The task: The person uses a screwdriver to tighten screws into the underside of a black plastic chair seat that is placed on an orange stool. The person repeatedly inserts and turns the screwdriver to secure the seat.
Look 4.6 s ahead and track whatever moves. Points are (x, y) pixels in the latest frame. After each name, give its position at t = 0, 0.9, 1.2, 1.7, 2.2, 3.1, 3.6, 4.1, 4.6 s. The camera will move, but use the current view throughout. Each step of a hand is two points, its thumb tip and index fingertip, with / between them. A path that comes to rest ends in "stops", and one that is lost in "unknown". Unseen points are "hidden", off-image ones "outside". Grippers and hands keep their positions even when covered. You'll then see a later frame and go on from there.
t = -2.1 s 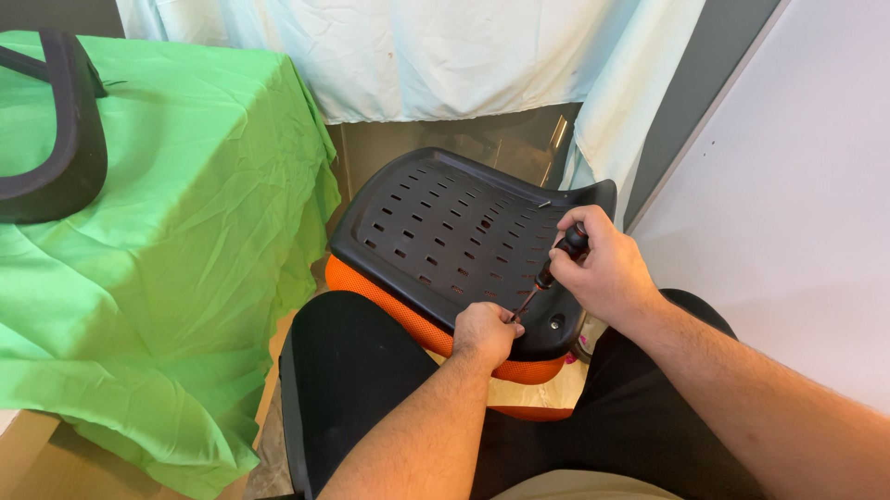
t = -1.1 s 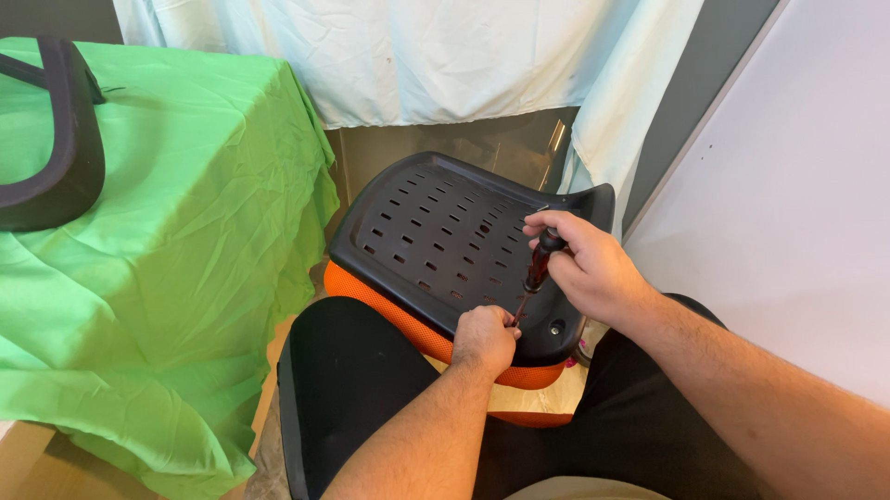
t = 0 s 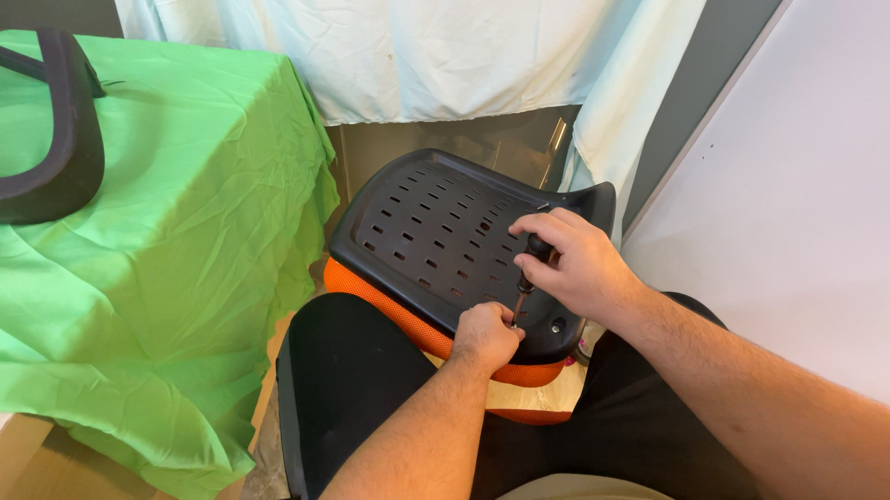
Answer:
red and black screwdriver: (527, 279) (527, 274) (524, 275) (525, 275) (524, 278) (513, 279) (506, 278) (522, 277) (524, 274)
right hand: (525, 263)/(517, 229) (537, 250)/(510, 207) (527, 255)/(510, 214) (533, 254)/(517, 212) (527, 257)/(514, 227) (521, 261)/(500, 227) (517, 251)/(489, 218) (532, 253)/(512, 213) (539, 248)/(514, 212)

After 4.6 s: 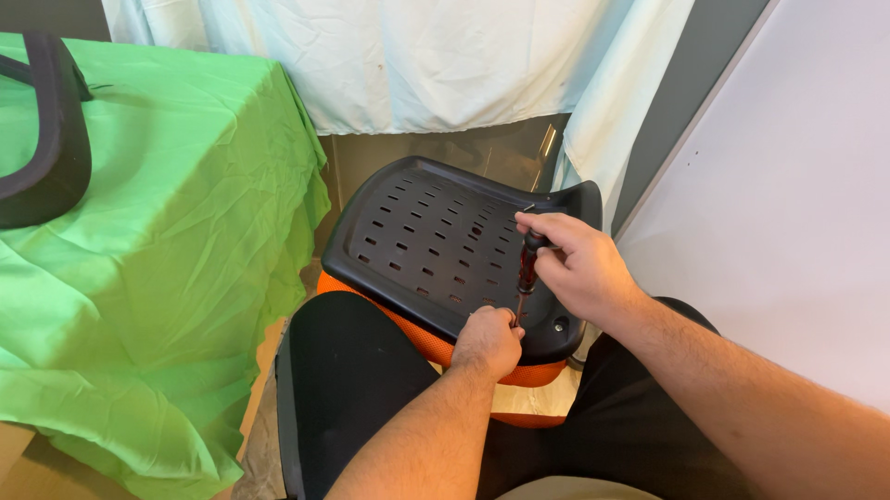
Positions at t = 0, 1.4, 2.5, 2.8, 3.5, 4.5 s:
left hand: (519, 331)/(514, 333) (519, 333)/(502, 334) (512, 336)/(503, 330) (512, 335)/(502, 329) (543, 280)/(528, 270) (538, 277)/(541, 271)
right hand: (541, 250)/(516, 216) (530, 256)/(513, 228) (531, 258)/(519, 233) (531, 258)/(517, 228) (547, 235)/(540, 232) (560, 240)/(534, 234)

